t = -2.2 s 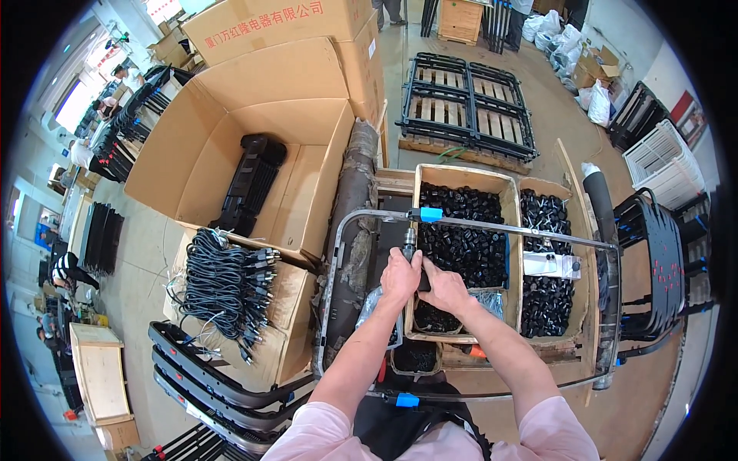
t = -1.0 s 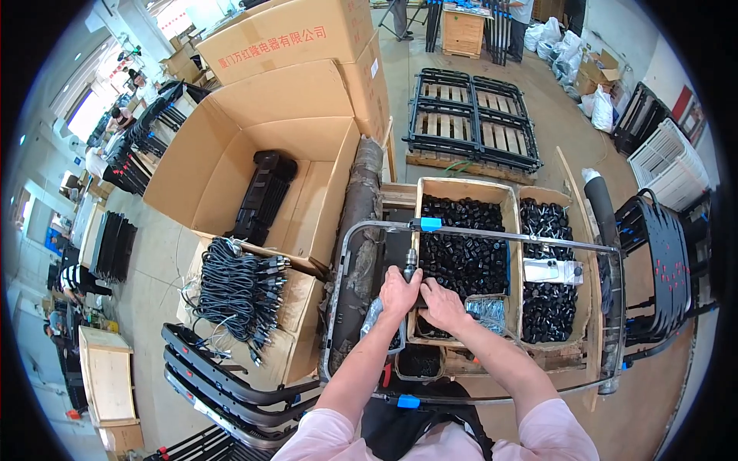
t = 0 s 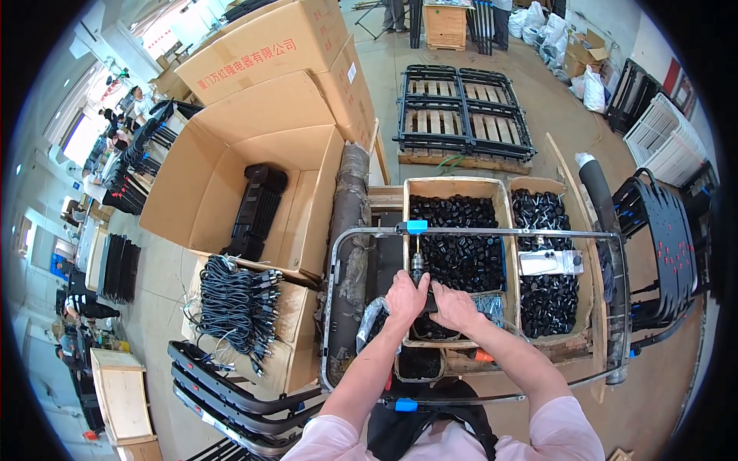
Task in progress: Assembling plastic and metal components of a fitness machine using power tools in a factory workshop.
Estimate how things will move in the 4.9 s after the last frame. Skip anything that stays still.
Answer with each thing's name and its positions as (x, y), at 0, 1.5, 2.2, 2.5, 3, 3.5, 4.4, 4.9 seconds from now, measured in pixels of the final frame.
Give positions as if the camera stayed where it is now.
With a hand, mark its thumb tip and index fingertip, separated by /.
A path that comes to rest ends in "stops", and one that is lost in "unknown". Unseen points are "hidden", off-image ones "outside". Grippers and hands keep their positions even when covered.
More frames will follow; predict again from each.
black pneumatic drill: (420, 279) (421, 268) (423, 273) (425, 294) (414, 431) (397, 427) (396, 420) (396, 419)
left hand: (427, 276)/(407, 280) (430, 266)/(408, 269) (432, 272)/(410, 273) (433, 292)/(410, 292) (422, 432)/(414, 427) (398, 419)/(395, 421) (400, 414)/(393, 411) (401, 410)/(395, 406)
right hand: (433, 316)/(437, 287) (433, 306)/(433, 282) (435, 312)/(435, 288) (435, 334)/(436, 307) (427, 456)/(426, 436) (406, 449)/(409, 428) (404, 443)/(410, 419) (401, 444)/(403, 431)

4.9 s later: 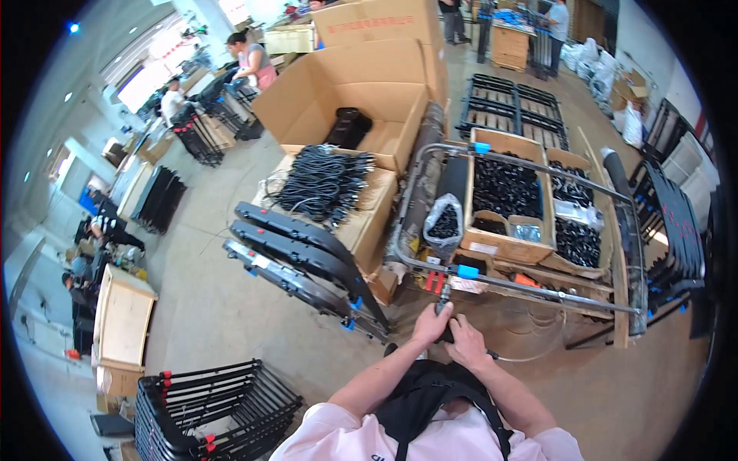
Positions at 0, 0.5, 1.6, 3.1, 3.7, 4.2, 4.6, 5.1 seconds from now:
black pneumatic drill: (443, 316) (442, 320) (455, 324) (457, 328) (550, 331) (581, 300) (594, 296) (594, 296)
black threaded leveling foot: hidden hidden hidden hidden hidden hidden (565, 239) (614, 198)
left hand: (450, 305)/(441, 311) (448, 309)/(439, 316) (460, 312)/(450, 320) (463, 320)/(452, 327) (535, 320)/(531, 317) (549, 268)/(546, 258) (566, 245)/(565, 239) (615, 201)/(614, 196)
right hand: (445, 345)/(450, 326) (446, 351)/(451, 331) (456, 354)/(468, 324) (460, 356)/(464, 337) (535, 355)/(550, 339) (570, 318)/(581, 304) (596, 323)/(593, 325) (559, 266)/(557, 269)

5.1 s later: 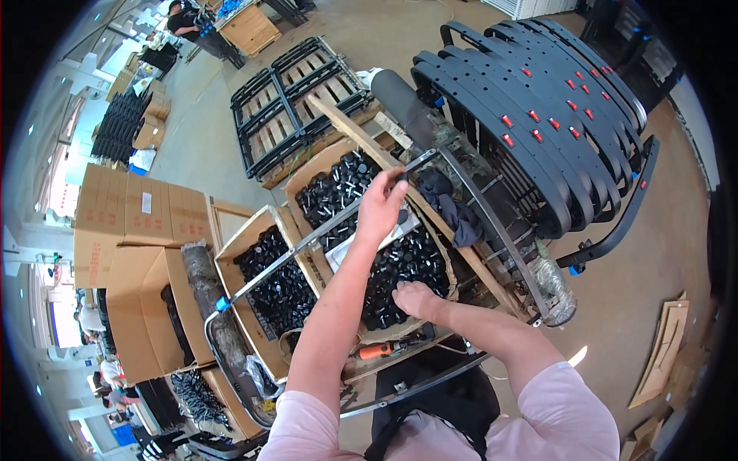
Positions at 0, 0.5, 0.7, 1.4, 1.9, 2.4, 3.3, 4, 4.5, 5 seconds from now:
black threaded leveling foot: (398, 180) (425, 145) stops
black threaded leveling foot: (400, 289) (464, 310) (491, 321) (546, 328) (539, 325) (543, 318) (539, 323) (534, 323) (537, 323) (540, 320)
left hand: (403, 185)/(399, 172) (426, 151)/(425, 139) (424, 154)/(428, 141) (420, 149)/(429, 139) (429, 147)/(432, 134) (430, 148)/(431, 136) (431, 147)/(432, 136) (449, 154)/(430, 128) (441, 147)/(411, 118) (386, 210)/(377, 202)
right hand: (400, 300)/(402, 300) (454, 325)/(452, 309) (487, 333)/(484, 317) (545, 340)/(551, 324) (538, 337)/(542, 322) (539, 325)/(548, 319) (547, 342)/(552, 329) (536, 329)/(552, 320) (538, 325)/(554, 321) (541, 306)/(549, 306)

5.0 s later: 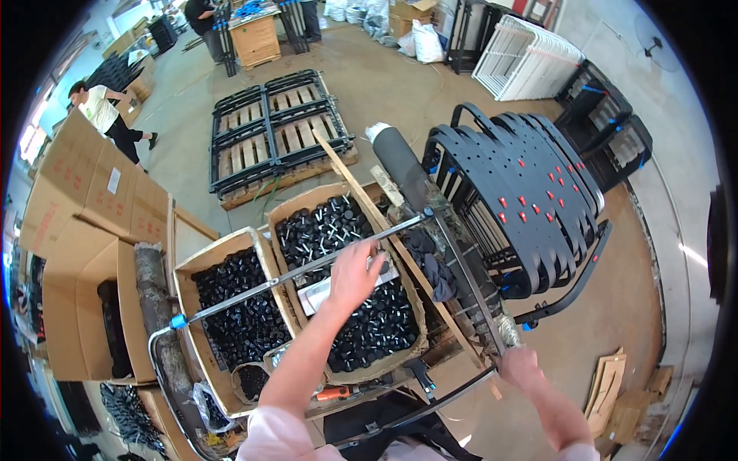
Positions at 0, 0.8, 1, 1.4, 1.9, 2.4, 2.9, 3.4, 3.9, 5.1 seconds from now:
black threaded leveling foot: hidden hidden hidden hidden hidden (330, 213) (303, 211) (321, 295) (327, 319) (274, 263)
black threaded leveling foot: hidden hidden hidden hidden hidden hidden (307, 226) (328, 316) (317, 329) (298, 435)
left hand: (380, 259)/(372, 250) (328, 384)/(327, 380) (327, 358)/(326, 353) (308, 245)/(307, 243) (329, 232)/(329, 217) (332, 217)/(330, 217) (299, 212)/(303, 204) (319, 304)/(324, 291) (324, 331)/(316, 318) (303, 437)/(299, 420)
right hand: (499, 355)/(506, 355) (451, 208)/(454, 209) (434, 206)/(434, 203) (427, 206)/(446, 207) (429, 207)/(440, 197) (428, 211)/(439, 194) (427, 218)/(445, 209) (429, 205)/(444, 204) (327, 325)/(330, 316) (264, 264)/(282, 253)

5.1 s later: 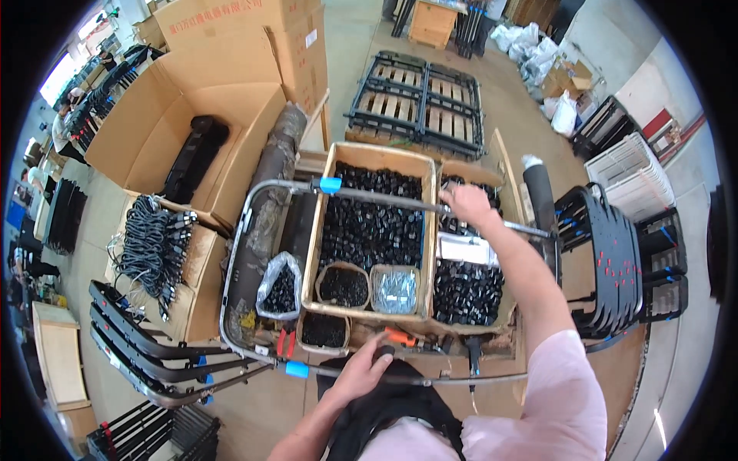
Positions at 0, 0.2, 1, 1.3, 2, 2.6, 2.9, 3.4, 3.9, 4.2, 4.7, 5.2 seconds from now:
black threaded leveling foot: (445, 198) (453, 201) (455, 204) (449, 205) (449, 202) (445, 205) (458, 207) (448, 206) (449, 202) (439, 205) (447, 220) (422, 219)
black threaded leveling foot: (384, 353) (395, 363) (429, 381) (425, 379) (434, 379) (436, 379) (432, 380) (437, 377) (433, 380) (430, 377) (435, 371) (440, 365)
left hand: (391, 356)/(392, 338) (398, 372)/(396, 355) (427, 395)/(439, 383) (425, 389)/(435, 381) (440, 389)/(442, 378) (437, 388)/(446, 379) (438, 386)/(436, 365) (437, 383)/(442, 374) (438, 388)/(435, 369) (431, 382)/(433, 370) (418, 382)/(428, 360) (199, 279)/(197, 274)
right hand: (441, 194)/(452, 196) (446, 199)/(457, 193) (448, 202)/(450, 195) (444, 195)/(457, 193) (442, 191)/(458, 191) (465, 202)/(465, 196) (467, 202)/(468, 200) (464, 198)/(465, 196) (460, 204)/(459, 198) (443, 203)/(444, 192) (430, 225)/(436, 210) (441, 379)/(445, 362)

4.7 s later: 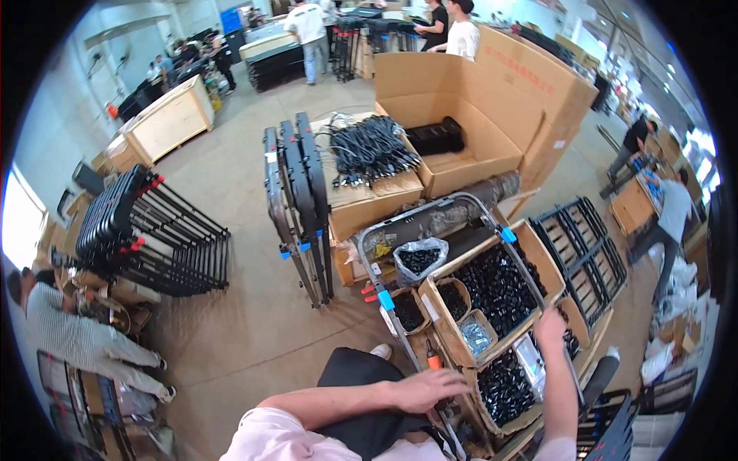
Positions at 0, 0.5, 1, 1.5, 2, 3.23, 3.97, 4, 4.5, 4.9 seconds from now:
black threaded leveling foot: (544, 311) (536, 292) (536, 292) (536, 292) (536, 292) hidden hidden hidden hidden hidden
black threaded leveling foot: (439, 405) (446, 405) (444, 416) (440, 429) (436, 414) hidden hidden hidden hidden hidden
long black plastic console panel: (431, 138) (431, 138) (431, 138) (431, 138) (431, 138) (419, 135) (431, 107) (433, 99) (445, 199) (423, 248)
left hand: (431, 393)/(457, 381) (379, 195)/(377, 192) (350, 150)/(342, 151) (398, 146)/(393, 141) (393, 149)/(389, 138) (408, 139)/(408, 139) (418, 104)/(413, 102) (420, 97)/(413, 96) (422, 179)/(418, 181) (351, 224)/(357, 225)
right hand: (526, 315)/(536, 310) (435, 415)/(450, 407) (438, 427)/(451, 425) (432, 440)/(443, 435) (438, 424)/(443, 421) (424, 421)/(435, 426) (418, 434)/(426, 441) (419, 432)/(425, 441) (447, 244)/(441, 251) (420, 258)/(417, 258)

